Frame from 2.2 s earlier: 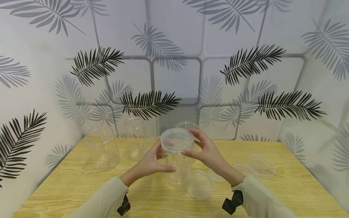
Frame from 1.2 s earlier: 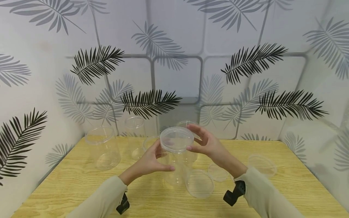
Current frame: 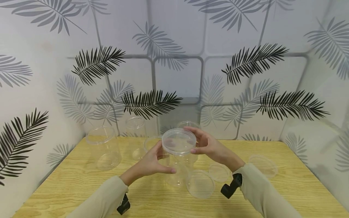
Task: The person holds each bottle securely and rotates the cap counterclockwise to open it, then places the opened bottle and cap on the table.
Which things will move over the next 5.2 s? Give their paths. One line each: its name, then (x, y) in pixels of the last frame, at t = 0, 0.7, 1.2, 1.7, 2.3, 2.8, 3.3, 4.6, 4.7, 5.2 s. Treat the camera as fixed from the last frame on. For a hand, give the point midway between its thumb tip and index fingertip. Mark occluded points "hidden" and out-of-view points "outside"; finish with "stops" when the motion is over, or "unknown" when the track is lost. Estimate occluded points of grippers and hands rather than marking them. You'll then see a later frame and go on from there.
clear plastic jar: (177, 163) (176, 162) (176, 163) (176, 164) (177, 165) (176, 165) (173, 164) (170, 169) stops
clear round plastic lid: (179, 141) (177, 140) (177, 140) (177, 141) (179, 142) (181, 136) (199, 126) (228, 133) (228, 135) (228, 145)
left hand: (175, 150) (173, 148) (173, 148) (174, 149) (175, 151) (174, 152) (170, 153) (167, 161) stops
right hand: (186, 137) (188, 136) (185, 139) (186, 138) (186, 138) (188, 132) (202, 124) (223, 130) (223, 132) (221, 139)

